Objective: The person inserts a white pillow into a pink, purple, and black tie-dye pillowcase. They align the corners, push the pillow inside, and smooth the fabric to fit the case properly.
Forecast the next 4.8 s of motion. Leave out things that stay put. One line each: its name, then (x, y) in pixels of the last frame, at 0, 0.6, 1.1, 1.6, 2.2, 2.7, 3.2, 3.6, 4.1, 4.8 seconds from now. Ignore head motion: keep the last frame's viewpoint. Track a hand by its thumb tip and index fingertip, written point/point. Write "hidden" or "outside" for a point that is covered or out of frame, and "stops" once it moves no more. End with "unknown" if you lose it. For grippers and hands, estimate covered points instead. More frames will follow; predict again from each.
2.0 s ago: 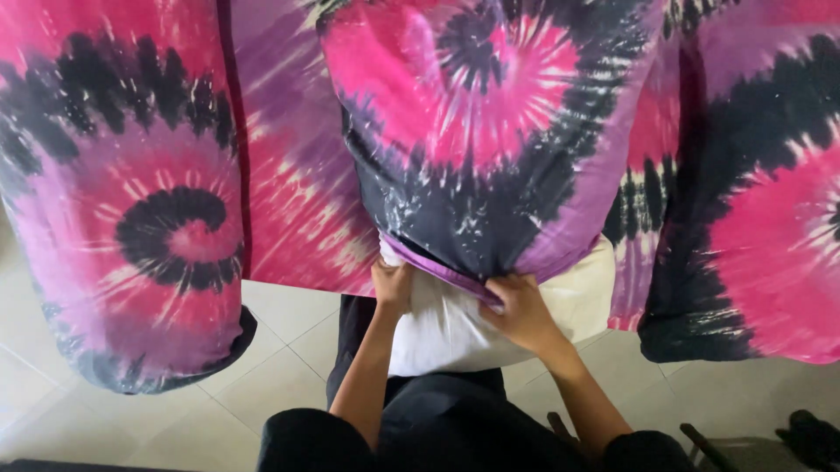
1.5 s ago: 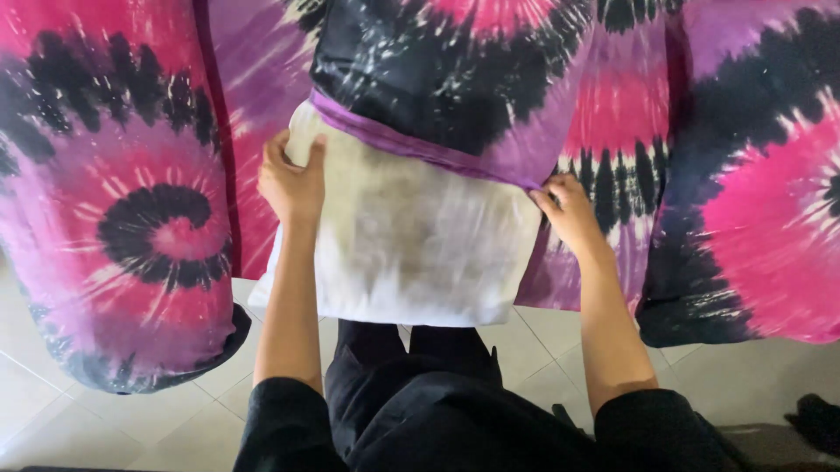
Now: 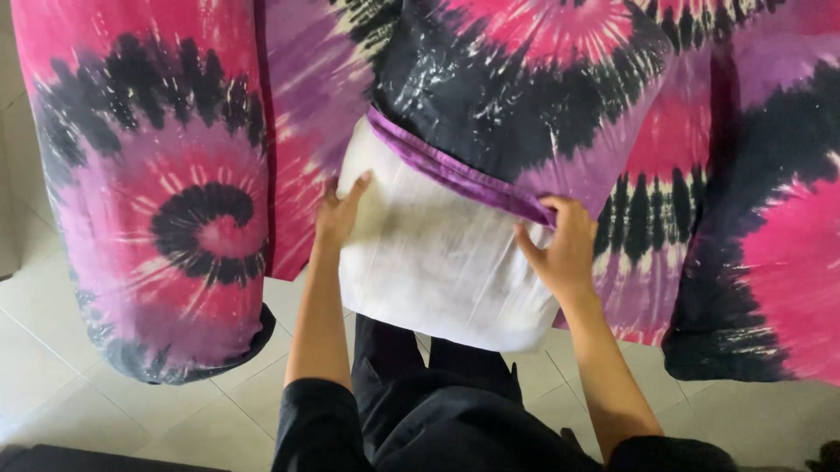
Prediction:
white pillow: (440, 256) (417, 291) (414, 304) (416, 290) (447, 311) (345, 414) outside outside outside (539, 272)
pink, purple and black tie-dye pillowcase: (512, 92) (501, 103) (479, 106) (476, 116) (480, 108) (341, 24) (255, 27) (263, 41) (292, 111) (491, 57)
left hand: (371, 175)/(338, 181) (438, 240)/(421, 237) (431, 249)/(415, 224) (433, 254)/(354, 207) (409, 237)/(345, 192) (307, 244)/(321, 217) (324, 270)/(246, 204) (342, 243)/(301, 218) (407, 387)/(363, 379) (460, 226)/(431, 194)
right hand: (509, 225)/(537, 201) (432, 195)/(449, 179) (412, 240)/(427, 233) (447, 241)/(450, 230) (545, 287)/(541, 290) (331, 349)/(369, 349) (369, 192)/(364, 170) (376, 287)/(397, 281) (452, 211)/(478, 208) (669, 252)/(671, 251)

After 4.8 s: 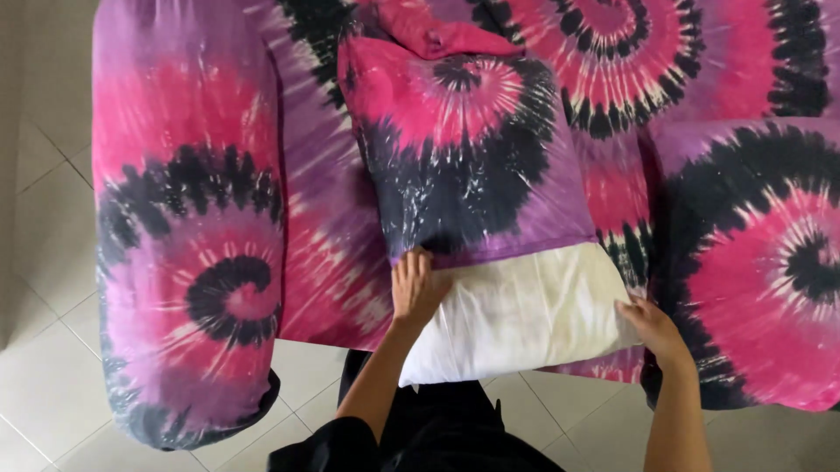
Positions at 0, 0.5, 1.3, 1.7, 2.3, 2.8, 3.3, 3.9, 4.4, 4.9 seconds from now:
white pillow: (518, 312) (492, 301) (454, 294) (445, 304) (415, 292) (415, 292) (484, 348) (489, 316) stops
pink, purple and black tie-dye pillowcase: (470, 144) (471, 144) (450, 160) (434, 161) (428, 160) (452, 178) (441, 192) (435, 189) (438, 209) (425, 192)
left hand: (453, 277)/(427, 251) (420, 273)/(414, 264) (339, 172)/(344, 171) (370, 203)/(379, 203) (364, 213)/(368, 208) (385, 226)/(388, 223) (357, 267)/(359, 263) (422, 229)/(388, 201) (475, 163)/(466, 176) (464, 180)/(450, 192)
right hand: (627, 293)/(631, 291) (486, 250)/(480, 239) (409, 147)/(421, 132) (415, 151)/(416, 148) (386, 222)/(385, 219) (423, 184)/(404, 156) (425, 222)/(410, 208) (462, 234)/(464, 231) (484, 213)/(481, 205) (462, 147)/(461, 150)

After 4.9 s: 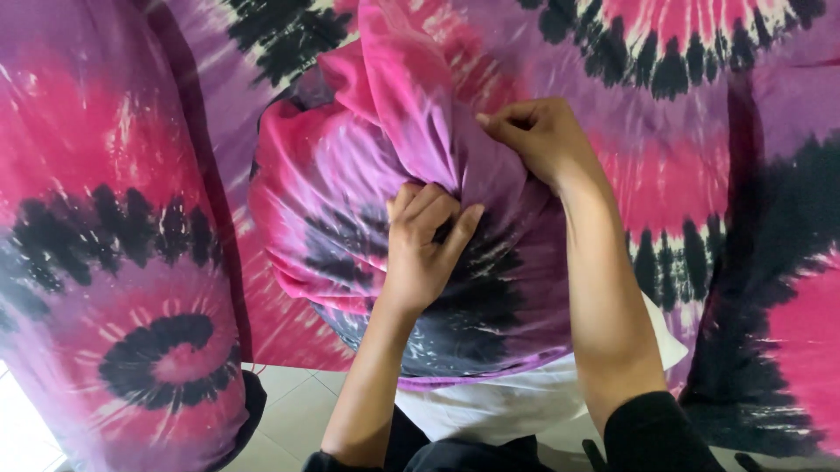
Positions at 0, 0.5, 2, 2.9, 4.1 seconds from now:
white pillow: (518, 400) (518, 400) (543, 412) outside (444, 458)
pink, purple and black tie-dye pillowcase: (427, 210) (452, 189) (476, 175) (179, 398) (445, 184)
left hand: (487, 208)/(464, 225) (476, 145)/(475, 177) (443, 297)/(419, 255) outside (378, 320)/(361, 306)
right hand: (487, 122)/(484, 124) (628, 114)/(599, 166) (656, 301)/(642, 311) (408, 433)/(401, 425) (526, 390)/(522, 337)

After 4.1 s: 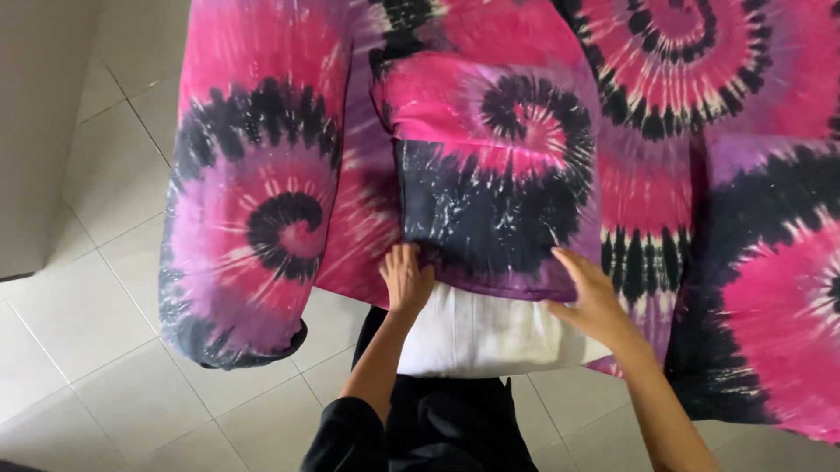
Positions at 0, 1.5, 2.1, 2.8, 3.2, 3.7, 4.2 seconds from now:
white pillow: (486, 330) (513, 346) (480, 349) (467, 392) (470, 377) (482, 360) (506, 371)
pink, purple and black tie-dye pillowcase: (496, 164) (527, 114) (516, 111) (466, 146) (473, 134) (501, 149) (515, 168)
left hand: (425, 266)/(414, 253) (510, 276)/(519, 236) (491, 255)/(479, 235) (474, 306)/(452, 301) (451, 293)/(456, 264) (411, 260)/(411, 236) (461, 296)/(460, 279)
right hand: (545, 303)/(548, 249) (571, 265)/(562, 248) (548, 267)/(541, 262) (518, 366)/(528, 368) (512, 335)/(520, 341) (573, 325)/(581, 327) (528, 316)/(519, 303)

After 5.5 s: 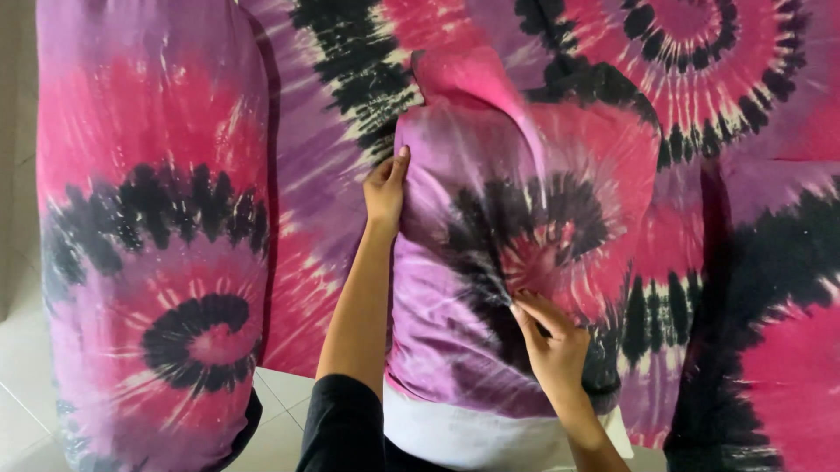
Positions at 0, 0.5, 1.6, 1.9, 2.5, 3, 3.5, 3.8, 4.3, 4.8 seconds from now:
pink, purple and black tie-dye pillowcase: (518, 249) (514, 244) (497, 245) (507, 263) (494, 256) (504, 254) (486, 249) (477, 255) (483, 253) (501, 254)
left hand: (404, 154)/(406, 159) (400, 225)/(409, 237) (396, 235)/(405, 246) (399, 235)/(402, 249) (382, 230)/(384, 225) (559, 282)/(564, 262) (548, 275)/(548, 268) (592, 275)/(592, 237) (582, 287)/(572, 292) (498, 211)/(478, 200)
right hand: (511, 309)/(515, 298) (448, 268)/(444, 262) (538, 217)/(539, 214) (550, 323)/(549, 324) (610, 223)/(611, 230) (611, 307)/(604, 314) (615, 229)/(606, 233) (601, 270)/(590, 277) (594, 287)/(590, 292) (570, 324)/(570, 316)

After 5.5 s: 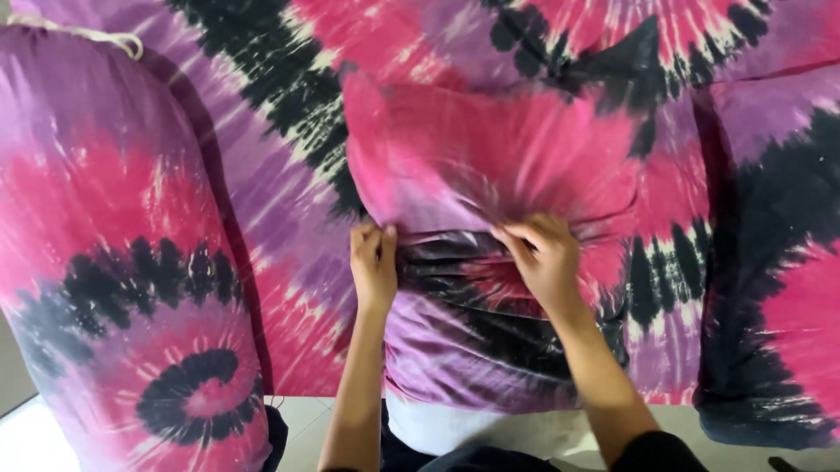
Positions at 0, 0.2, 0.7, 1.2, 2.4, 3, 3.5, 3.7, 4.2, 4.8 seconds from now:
white pillow: (488, 430) (488, 430) (488, 430) (488, 430) (505, 397) outside outside outside outside outside
pink, purple and black tie-dye pillowcase: (499, 243) (498, 242) (495, 251) (517, 251) (505, 208) (315, 328) (254, 398) (250, 381) (255, 379) (238, 266)
left hand: (389, 230)/(389, 246) (360, 175)/(352, 172) (383, 231)/(395, 240) (418, 241)/(421, 241) (408, 309)/(404, 310) (308, 398)/(257, 334) outside outside (199, 460)/(215, 461) (283, 438)/(287, 426)
right hand: (494, 234)/(499, 235) (515, 282)/(518, 279) (430, 242)/(423, 235) (455, 281)/(449, 241) (626, 325)/(653, 326) outside (378, 336)/(352, 305) (352, 330)/(347, 325) outside (374, 339)/(374, 353)

